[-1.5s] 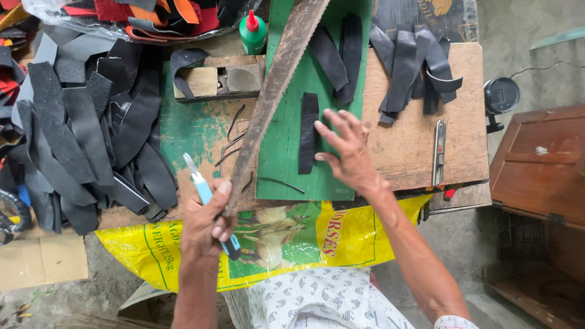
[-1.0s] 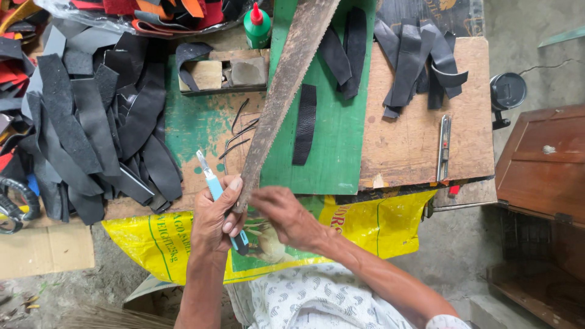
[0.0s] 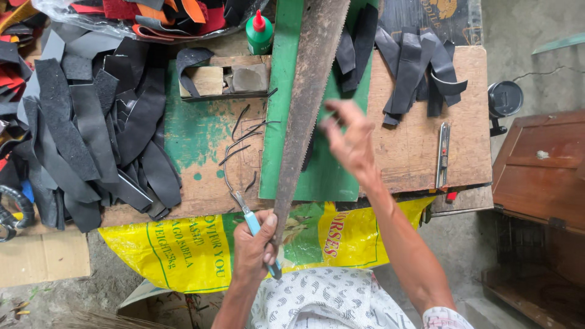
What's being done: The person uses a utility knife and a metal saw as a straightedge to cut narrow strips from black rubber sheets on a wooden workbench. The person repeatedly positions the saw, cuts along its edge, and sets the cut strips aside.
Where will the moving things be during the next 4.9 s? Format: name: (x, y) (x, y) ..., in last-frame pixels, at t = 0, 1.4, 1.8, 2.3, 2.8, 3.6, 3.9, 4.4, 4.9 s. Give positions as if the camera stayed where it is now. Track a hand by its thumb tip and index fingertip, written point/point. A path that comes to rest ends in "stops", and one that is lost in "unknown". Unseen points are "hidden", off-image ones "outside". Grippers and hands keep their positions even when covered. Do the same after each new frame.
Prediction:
rusty hand saw blade: (308, 91) (306, 98) (300, 97) (306, 100) (304, 105) (306, 96) (306, 95) (307, 93) (305, 100)
light blue utility knife: (257, 232) (265, 247) (278, 238) (257, 235) (264, 235) (266, 230) (267, 228) stops
small bunch of black rubber strips: (356, 49) (363, 30) (356, 39) (360, 46) (360, 46) (362, 42) (365, 50) (374, 102) (339, 127)
left hand: (269, 218)/(277, 217) (278, 233)/(281, 231) (290, 225)/(292, 225) (271, 220)/(277, 220) (277, 220)/(282, 221) (279, 217)/(283, 217) (280, 215)/(283, 215) (281, 213)/(285, 214) (282, 209)/(286, 214)
right hand: (329, 124)/(328, 104) (353, 51)/(379, 20) (344, 55)/(384, 30) (317, 158)/(327, 136) (319, 159)/(316, 146) (352, 37)/(388, 11) (367, 38)/(393, 3) (375, 88)/(399, 64) (320, 134)/(315, 115)

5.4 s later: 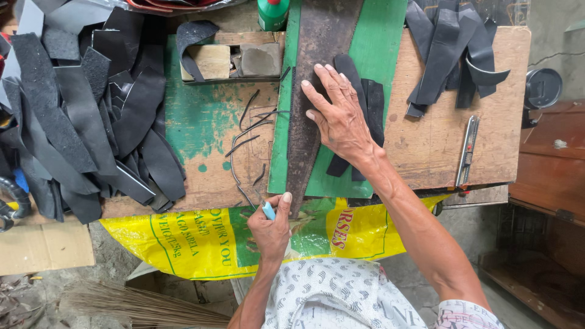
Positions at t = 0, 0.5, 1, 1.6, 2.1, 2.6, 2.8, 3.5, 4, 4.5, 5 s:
light blue utility knife: (269, 211) (270, 211) (270, 211) (270, 208) (270, 207) (250, 191) (280, 159) (288, 148) (289, 151) (290, 156) (288, 151)
left hand: (286, 197)/(288, 200) (287, 196)/(289, 201) (286, 195)/(290, 202) (288, 193)/(290, 204) (287, 193)/(291, 205) (257, 197)/(243, 172) (282, 166)/(280, 155) (289, 153)/(290, 147) (289, 156)/(289, 151) (288, 167)/(288, 159) (285, 156)/(286, 150)
right hand: (312, 114)/(305, 84) (304, 127)/(277, 128) (307, 120)/(305, 88) (305, 128)/(306, 87) (299, 145)/(306, 86) (301, 140)/(305, 93) stops

